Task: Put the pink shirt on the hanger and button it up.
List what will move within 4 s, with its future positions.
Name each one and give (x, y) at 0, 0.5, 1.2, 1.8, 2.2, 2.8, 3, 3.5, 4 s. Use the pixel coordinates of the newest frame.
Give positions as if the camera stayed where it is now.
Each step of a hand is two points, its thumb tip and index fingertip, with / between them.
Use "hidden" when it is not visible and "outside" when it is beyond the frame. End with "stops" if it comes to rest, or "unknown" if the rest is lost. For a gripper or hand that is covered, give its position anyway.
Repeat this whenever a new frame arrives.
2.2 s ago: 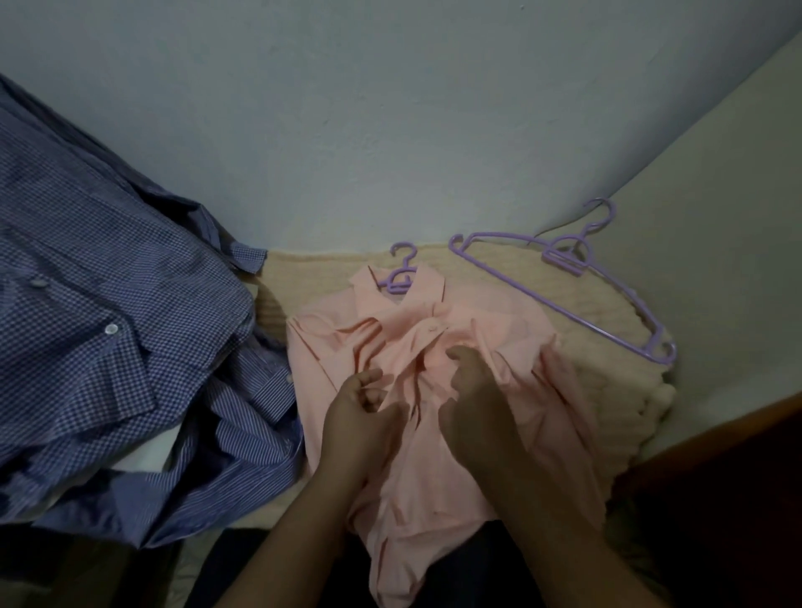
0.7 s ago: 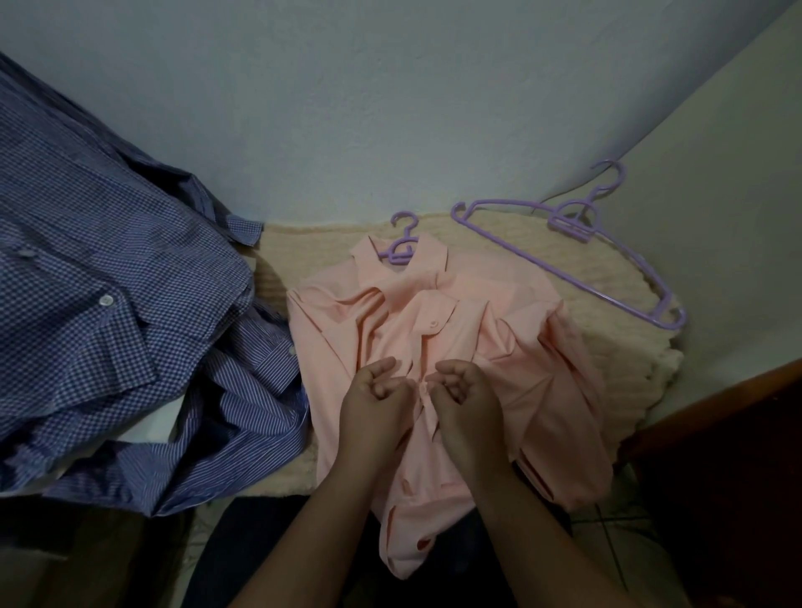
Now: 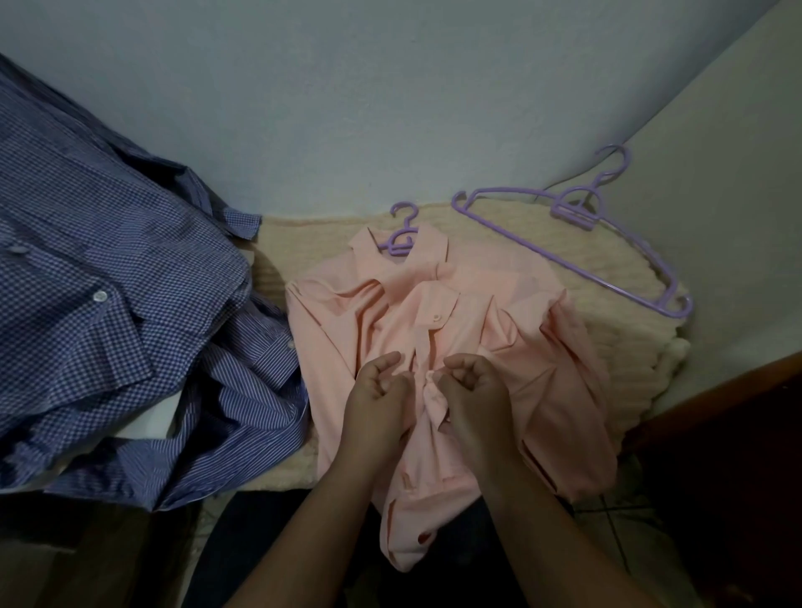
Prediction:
pink button-up shirt: (429, 372) (429, 372) (430, 368) (429, 368) (428, 372) (427, 392) (429, 385) (419, 335) (419, 335)
left hand: (402, 369)/(403, 353) (412, 372)/(399, 352) (429, 389)/(412, 357) (421, 385)/(426, 388) (416, 389)/(414, 380) (404, 396)/(405, 404) (400, 361)/(406, 381) (398, 253)/(408, 247) (406, 259)/(394, 230)
right hand: (437, 372)/(439, 363) (436, 375)/(434, 370) (439, 381)/(426, 364) (438, 382)/(422, 368) (434, 380)/(424, 355) (444, 401)/(437, 373) (453, 370)/(445, 348) (433, 264)/(425, 255) (414, 232)/(418, 218)

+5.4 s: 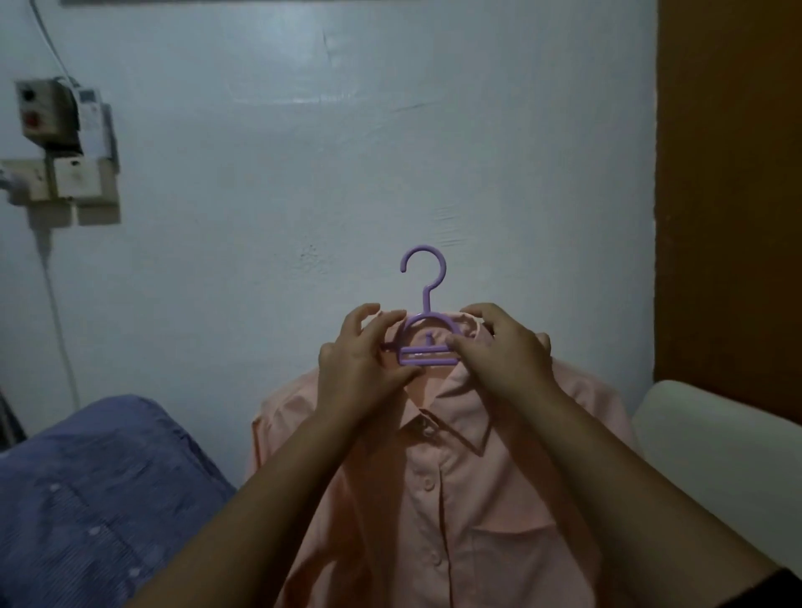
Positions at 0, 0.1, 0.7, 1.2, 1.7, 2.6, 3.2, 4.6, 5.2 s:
pink button-up shirt: (439, 508) (439, 502) (438, 477) (427, 447) (427, 442) (425, 440) (372, 447) (99, 585) outside
purple plastic hanger: (429, 352) (431, 347) (419, 320) (391, 278) (401, 273) (415, 273) (355, 280) hidden hidden
left hand: (421, 368)/(401, 310) (423, 364)/(400, 295) (418, 337)/(402, 273) (389, 296)/(370, 235) (399, 288)/(380, 229) (325, 356)/(302, 277) (215, 368)/(194, 289) outside (180, 504)/(166, 480)
right hand: (449, 328)/(462, 317) (457, 316)/(464, 311) (496, 271)/(483, 298) (548, 264)/(544, 263) (522, 263)/(521, 252) (419, 280)/(424, 222) (364, 284)/(363, 231) (35, 462)/(80, 416) (209, 507)/(232, 474)

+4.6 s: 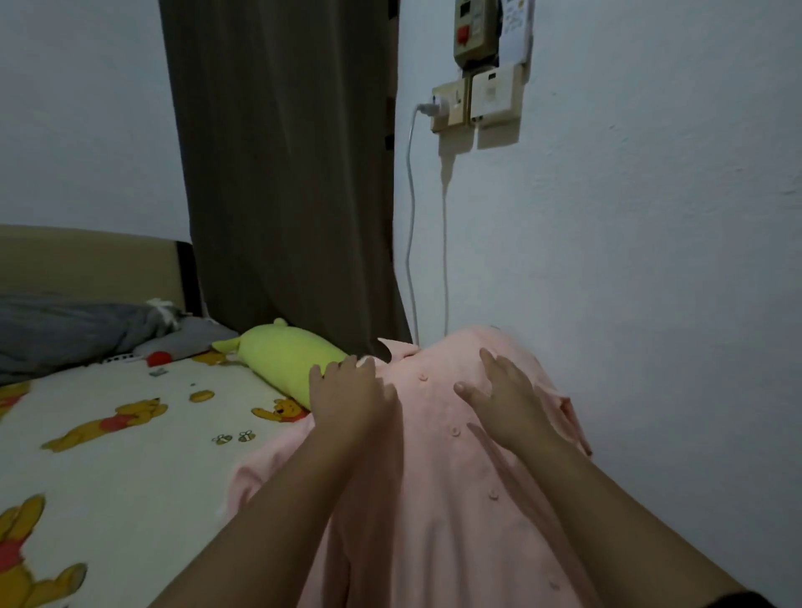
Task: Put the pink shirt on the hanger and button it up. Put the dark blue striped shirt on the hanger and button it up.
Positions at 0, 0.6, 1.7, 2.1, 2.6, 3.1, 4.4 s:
pink button-up shirt: (445, 476) (428, 502) stops
left hand: (388, 375)/(372, 353) (605, 499)/(574, 452) outside outside outside outside outside
right hand: (458, 378)/(486, 342) (639, 522)/(653, 482) outside outside outside outside outside

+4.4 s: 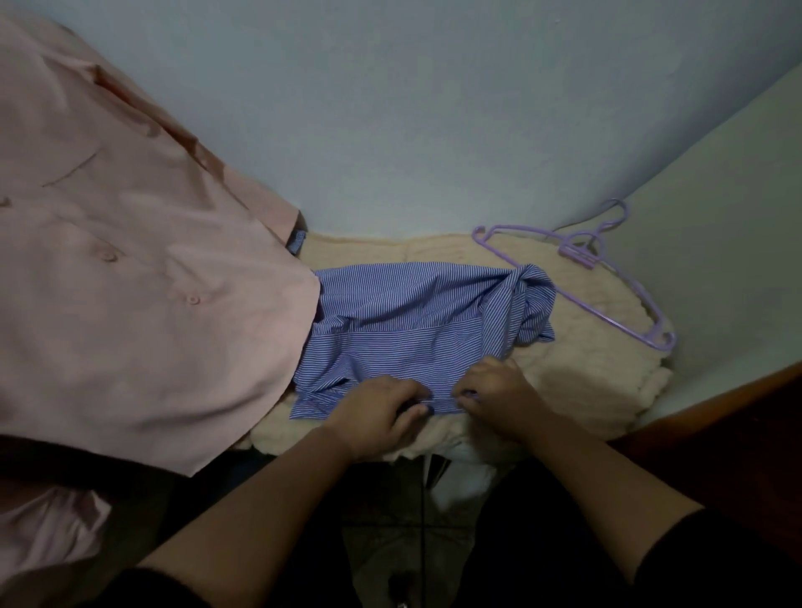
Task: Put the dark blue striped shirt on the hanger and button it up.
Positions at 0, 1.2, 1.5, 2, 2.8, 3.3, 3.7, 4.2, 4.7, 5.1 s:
dark blue striped shirt: (414, 336) (378, 244) (396, 254) hidden hidden (437, 311) (437, 344) (463, 358) stops
purple plastic hanger: (575, 267) (575, 267) (575, 267) (575, 267) (575, 267) (575, 267) (575, 267) (575, 267) (572, 266) (565, 251)
left hand: (427, 405)/(427, 394) (293, 139)/(336, 129) (291, 141)/(340, 153) unknown
right hand: (452, 396)/(452, 396) (519, 87)/(446, 99) (584, 80)/(504, 83) unknown

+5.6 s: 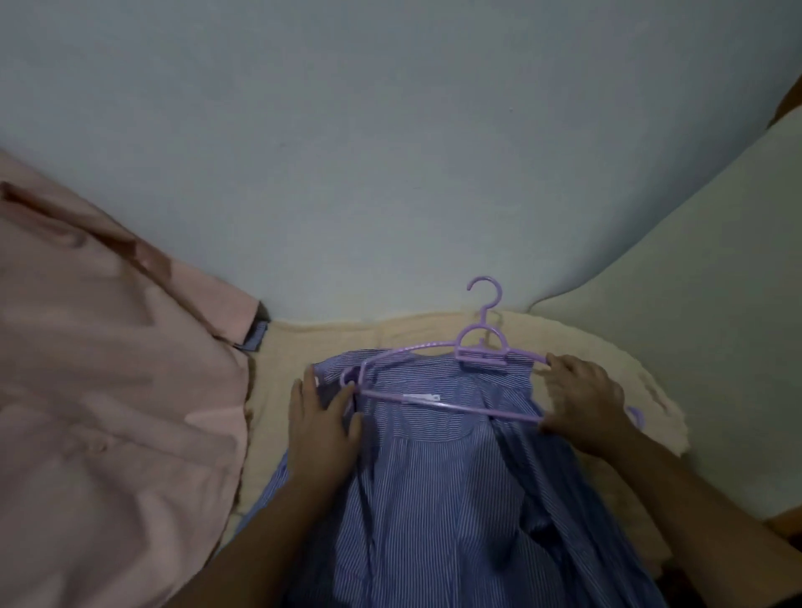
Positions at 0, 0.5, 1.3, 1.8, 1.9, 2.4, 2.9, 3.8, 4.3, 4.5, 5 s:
dark blue striped shirt: (432, 508) (430, 516) (401, 519) (415, 504) (416, 501) (410, 491) (388, 507) (385, 553) (378, 564) (371, 567) (378, 567)
purple plastic hanger: (480, 370) (453, 389) (390, 404) (394, 400) (393, 399) (385, 392) (382, 401) (384, 423) stops
left hand: (357, 416)/(349, 388) (336, 355)/(334, 347) (359, 439)/(331, 401) (397, 458)/(386, 386) (394, 452)/(380, 382) (388, 440)/(369, 369) (395, 456)/(362, 380) (365, 502)/(352, 469) (358, 511)/(338, 469) (346, 459)/(321, 404) (366, 512)/(344, 482)
right hand: (529, 430)/(548, 354) (512, 418)/(516, 349) (434, 453)/(460, 385) (506, 406)/(503, 410) (512, 403)/(509, 402) (525, 363)/(515, 339) (414, 445)/(428, 403) (398, 501)/(411, 472) (388, 510)/(390, 493) (401, 472)/(398, 464) (390, 487)/(397, 483)

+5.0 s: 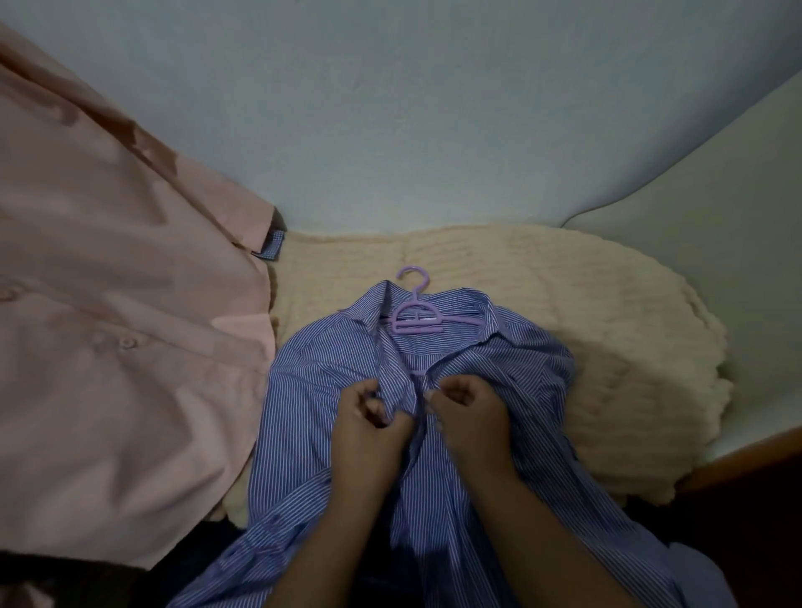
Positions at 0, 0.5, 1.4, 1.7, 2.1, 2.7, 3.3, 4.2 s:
dark blue striped shirt: (420, 458) (422, 465) (424, 473) (425, 473) (423, 470) (417, 452) (414, 378) (421, 428)
left hand: (405, 410)/(382, 383) (409, 396)/(383, 373) (428, 421)/(404, 388) (433, 415)/(411, 389) (422, 403)/(406, 383) (384, 380)/(377, 372) (378, 289)/(385, 288) (405, 451)/(390, 401)
right hand: (428, 388)/(437, 385) (420, 393)/(436, 389) (435, 420)/(431, 415) (431, 409)/(425, 416) (432, 393)/(427, 401) (440, 385)/(442, 377) (442, 284)/(433, 291) (449, 440)/(451, 400)

